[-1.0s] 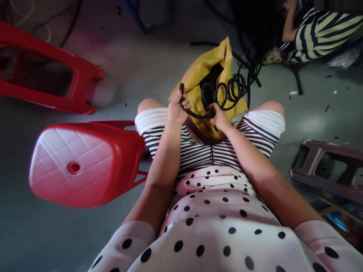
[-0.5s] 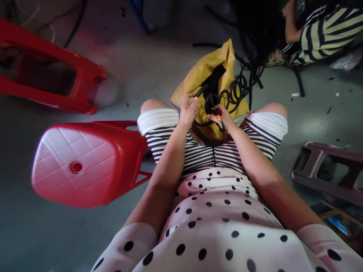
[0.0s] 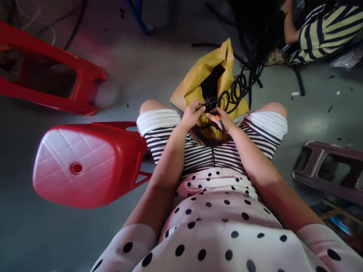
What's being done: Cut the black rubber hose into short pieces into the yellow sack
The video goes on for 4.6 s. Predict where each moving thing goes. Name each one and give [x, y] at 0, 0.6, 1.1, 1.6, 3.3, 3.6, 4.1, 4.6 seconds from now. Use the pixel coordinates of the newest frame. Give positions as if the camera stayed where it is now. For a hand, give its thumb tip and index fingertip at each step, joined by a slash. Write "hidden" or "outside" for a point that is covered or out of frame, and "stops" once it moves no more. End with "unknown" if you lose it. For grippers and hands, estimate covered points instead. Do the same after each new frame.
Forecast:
black rubber hose: [202, 128] [202, 130] [201, 124] [198, 116] [200, 127] [196, 118] stops
left hand: [206, 107]/[205, 107] [204, 110]/[205, 109] [197, 94]/[196, 100] [187, 85]/[190, 93] [206, 108]/[203, 107] [187, 87]/[189, 97] [185, 86]/[188, 99] [178, 82]/[185, 94]
right hand: [203, 116]/[211, 115] [202, 116]/[212, 117] [202, 115]/[211, 116] [207, 121]/[207, 113] [201, 114]/[213, 117] [202, 119]/[209, 113] [208, 118]/[210, 106] [202, 123]/[207, 113]

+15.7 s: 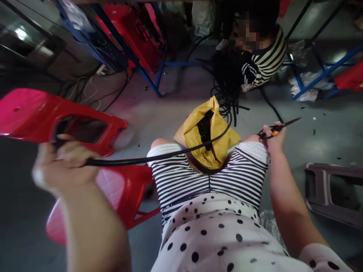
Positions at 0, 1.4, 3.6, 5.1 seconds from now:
black rubber hose: [164, 156] [203, 165] [205, 166] hidden
orange and black scissors: [276, 129] [209, 149] [207, 149] [248, 120]
yellow woven sack: [207, 132] [207, 132] [204, 124] [206, 129]
left hand: [59, 139]/[82, 135] [198, 139]/[197, 140] [203, 142]/[201, 145] unknown
right hand: [262, 126]/[274, 124] [202, 153]/[208, 149] [201, 151]/[206, 152] [242, 116]/[244, 116]

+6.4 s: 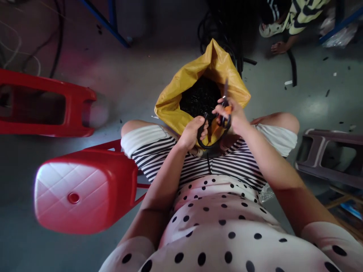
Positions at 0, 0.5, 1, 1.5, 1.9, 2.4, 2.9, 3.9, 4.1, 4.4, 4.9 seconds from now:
orange and black scissors: [226, 104] [216, 113] [207, 124] [206, 126] [207, 125] [208, 125] [209, 123] [206, 124] [207, 126] stops
left hand: [207, 117]/[205, 125] [197, 113]/[196, 117] [191, 113]/[188, 115] [198, 118]/[195, 118] [198, 118]/[194, 117] [195, 118]/[193, 117] [196, 122]/[196, 118] [198, 119]/[197, 117] [199, 121]/[198, 120] [198, 120]/[197, 119] [212, 126]/[207, 126]
right hand: [215, 104]/[220, 100] [204, 115]/[215, 110] [196, 128]/[208, 125] [194, 127]/[207, 128] [194, 126]/[209, 126] [194, 126]/[210, 125] [196, 125]/[211, 124] [194, 126]/[207, 125] [194, 128]/[209, 127] [195, 127]/[209, 127] unknown

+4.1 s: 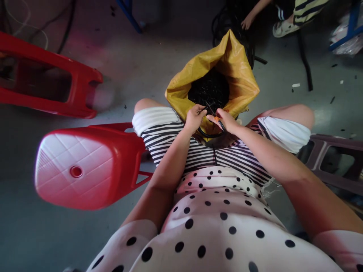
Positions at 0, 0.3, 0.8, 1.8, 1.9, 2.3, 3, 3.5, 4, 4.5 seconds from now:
orange and black scissors: [216, 116] [216, 118] [216, 117] [217, 115] [216, 115] [223, 103] [216, 112] stops
left hand: [207, 111]/[206, 110] [206, 110]/[206, 109] [221, 116]/[215, 116] [207, 108]/[206, 108] [206, 106]/[205, 107] [218, 113]/[214, 115] [206, 102]/[203, 106] [205, 104]/[204, 106] [219, 115]/[215, 115] [202, 103]/[201, 108]

